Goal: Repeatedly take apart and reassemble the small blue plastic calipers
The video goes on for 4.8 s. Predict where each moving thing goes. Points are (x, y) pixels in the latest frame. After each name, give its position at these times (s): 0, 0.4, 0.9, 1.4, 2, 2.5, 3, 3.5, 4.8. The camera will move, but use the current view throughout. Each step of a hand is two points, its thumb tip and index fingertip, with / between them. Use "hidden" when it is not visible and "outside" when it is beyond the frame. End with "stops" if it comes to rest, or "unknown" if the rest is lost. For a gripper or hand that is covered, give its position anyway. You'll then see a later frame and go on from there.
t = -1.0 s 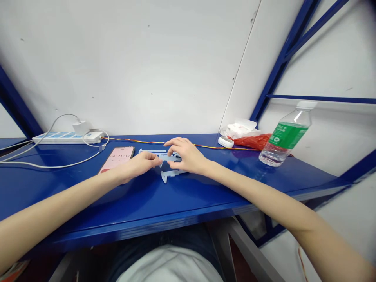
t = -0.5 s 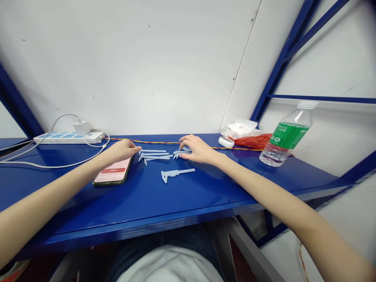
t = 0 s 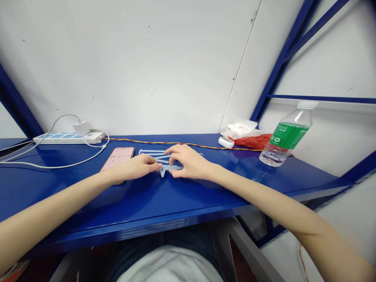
blue plastic caliper main beam: (169, 168) (155, 161) (158, 162) (157, 161) (156, 158) (156, 157) (163, 154) (163, 154) (168, 157)
blue plastic caliper sliding jaw: (169, 168) (180, 155) (185, 167) (185, 168) (182, 163) (182, 158) (181, 154) (180, 154) (171, 157)
left hand: (162, 167)/(153, 173) (152, 154)/(142, 160) (151, 161)/(149, 157) (149, 160)/(147, 159) (145, 155)/(143, 157) (147, 153)/(144, 154) (153, 155)/(148, 156) (154, 156)/(149, 157) (162, 164)/(157, 162)
right hand: (171, 172)/(173, 169) (182, 156)/(183, 154) (186, 155)/(184, 152) (186, 164)/(184, 161) (185, 165)/(185, 164) (185, 162)/(185, 160) (184, 156)/(183, 154) (183, 157)/(182, 154) (173, 160)/(173, 158)

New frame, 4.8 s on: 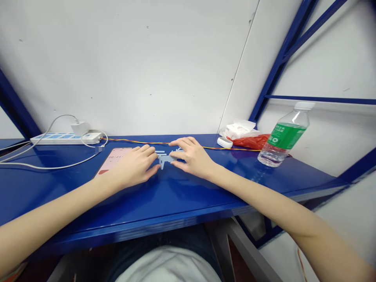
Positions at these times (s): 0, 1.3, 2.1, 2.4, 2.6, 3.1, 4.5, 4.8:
blue plastic caliper main beam: (166, 158) (166, 157) (174, 174) stops
blue plastic caliper main beam: (157, 159) (157, 159) (157, 159) (157, 159) (154, 157) (160, 157) (163, 156) (167, 159)
blue plastic caliper sliding jaw: (169, 158) (168, 157) (168, 174) stops
blue plastic caliper sliding jaw: hidden hidden (179, 159) (179, 159) (178, 159) (176, 156) (170, 155) (168, 159)
left hand: (159, 165)/(155, 163) (152, 161)/(153, 164) (142, 157)/(142, 159) (143, 156)/(140, 159) (142, 158)/(140, 158) (148, 156)/(146, 158) (157, 165)/(152, 162) (159, 162)/(157, 161)
right hand: (171, 161)/(171, 159) (172, 161)/(173, 158) (182, 162)/(184, 160) (181, 162)/(184, 162) (180, 162)/(183, 161) (178, 159)/(179, 156) (171, 160)/(173, 157) (170, 162)/(171, 161)

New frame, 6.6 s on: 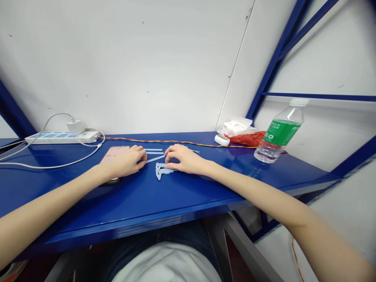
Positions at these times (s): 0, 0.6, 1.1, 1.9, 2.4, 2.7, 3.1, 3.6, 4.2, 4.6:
blue plastic caliper main beam: (154, 159) (153, 159) (157, 162) (157, 151) (158, 152) (162, 155) (161, 155) (163, 156) (162, 162) (159, 163)
blue plastic caliper sliding jaw: hidden (175, 154) (174, 156) (171, 152) (171, 152) (166, 156) (166, 155) (166, 157) (164, 162) (162, 162)
left hand: (145, 160)/(143, 163) (143, 161)/(141, 162) (145, 161)/(143, 164) (147, 153)/(143, 155) (148, 154)/(144, 156) (156, 157)/(151, 160) (155, 157)/(151, 155) (157, 165)/(153, 162) (154, 164)/(152, 164) (151, 164)/(149, 163)
right hand: (165, 167)/(167, 167) (179, 156)/(180, 156) (177, 157)/(177, 156) (173, 154)/(174, 152) (173, 155)/(172, 153) (167, 159)/(167, 156) (167, 159)/(168, 155) (167, 160)/(168, 156) (164, 165)/(166, 161) (162, 164)/(163, 162)

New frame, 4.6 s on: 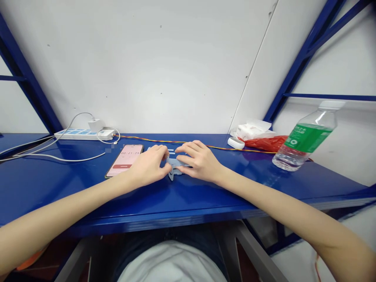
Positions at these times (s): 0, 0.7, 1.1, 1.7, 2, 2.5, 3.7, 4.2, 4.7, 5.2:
blue plastic caliper main beam: (175, 162) (170, 152) (179, 158) (182, 166) stops
blue plastic caliper main beam: (168, 153) (168, 153) (168, 153) (168, 153) (164, 154) (163, 159) (164, 153) (165, 152) (167, 153) (171, 155)
blue plastic caliper sliding jaw: (176, 162) (179, 153) (178, 158) (177, 164) stops
blue plastic caliper sliding jaw: hidden hidden hidden hidden hidden (190, 154) (183, 153) (182, 152) (179, 152) (176, 155)
left hand: (167, 163)/(165, 162) (161, 153)/(158, 158) (163, 160)/(162, 162) (154, 157)/(153, 155) (154, 157)/(154, 155) (154, 157)/(153, 158) (154, 154)/(152, 153) (155, 152)/(153, 152) (159, 154)/(157, 154) (164, 157)/(162, 154)
right hand: (178, 164)/(178, 162) (181, 158)/(183, 154) (178, 164)/(181, 160) (183, 162)/(186, 165) (186, 157)/(187, 158) (194, 155)/(195, 155) (188, 155)/(189, 155) (188, 154)/(189, 153) (185, 155)/(185, 154) (181, 158)/(180, 156)

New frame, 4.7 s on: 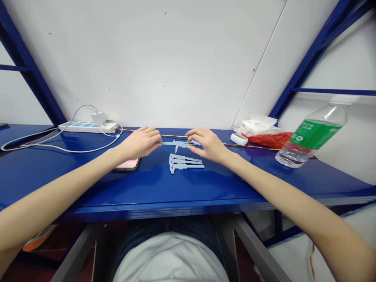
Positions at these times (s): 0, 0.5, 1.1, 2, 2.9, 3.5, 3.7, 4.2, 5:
blue plastic caliper main beam: (170, 143) (174, 145) (177, 145) (172, 143) (181, 152) (185, 154) stops
blue plastic caliper main beam: (168, 141) (168, 141) (168, 141) (168, 141) (168, 141) (165, 149) (165, 148) (166, 146) (172, 142)
blue plastic caliper sliding jaw: (182, 144) (178, 146) (178, 145) (180, 144) (178, 151) stops
blue plastic caliper sliding jaw: hidden hidden hidden hidden hidden (194, 143) (194, 142) (192, 146) (185, 143)
left hand: (162, 144)/(159, 145) (167, 147)/(164, 144) (170, 150)/(169, 145) (164, 145)/(162, 149) (160, 149)/(161, 143) (155, 149)/(154, 152) (154, 150)/(154, 150) (156, 146)/(155, 148) (161, 143)/(159, 144)
right hand: (187, 146)/(188, 146) (183, 149)/(183, 147) (183, 148)/(182, 147) (184, 147)/(185, 146) (182, 152)/(184, 153) (192, 146)/(191, 145) (196, 145)/(199, 144) (196, 146)/(196, 148) (191, 143)/(189, 143)

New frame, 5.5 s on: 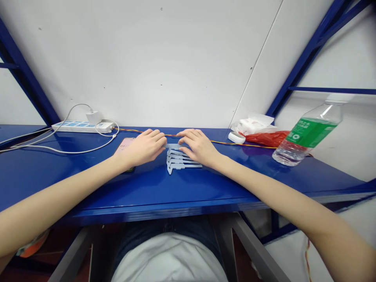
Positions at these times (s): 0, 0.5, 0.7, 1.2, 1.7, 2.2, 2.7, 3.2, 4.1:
blue plastic caliper main beam: (172, 146) (167, 144) (167, 142) (172, 149) (168, 145) (181, 144) (184, 150) (180, 149) (182, 144)
left hand: (165, 146)/(163, 147) (163, 146)/(161, 139) (163, 149)/(158, 144) (166, 150)/(165, 150) (158, 146)/(161, 144) (163, 150)/(164, 152) (159, 147)/(158, 149) (160, 148)/(158, 152) (161, 147)/(161, 146)
right hand: (180, 148)/(178, 146) (182, 146)/(182, 145) (183, 146)/(183, 144) (178, 151)/(179, 150) (181, 147)/(182, 147) (181, 148)/(186, 149) (187, 145)/(188, 148) (181, 149)/(185, 151) (185, 146)/(185, 145)

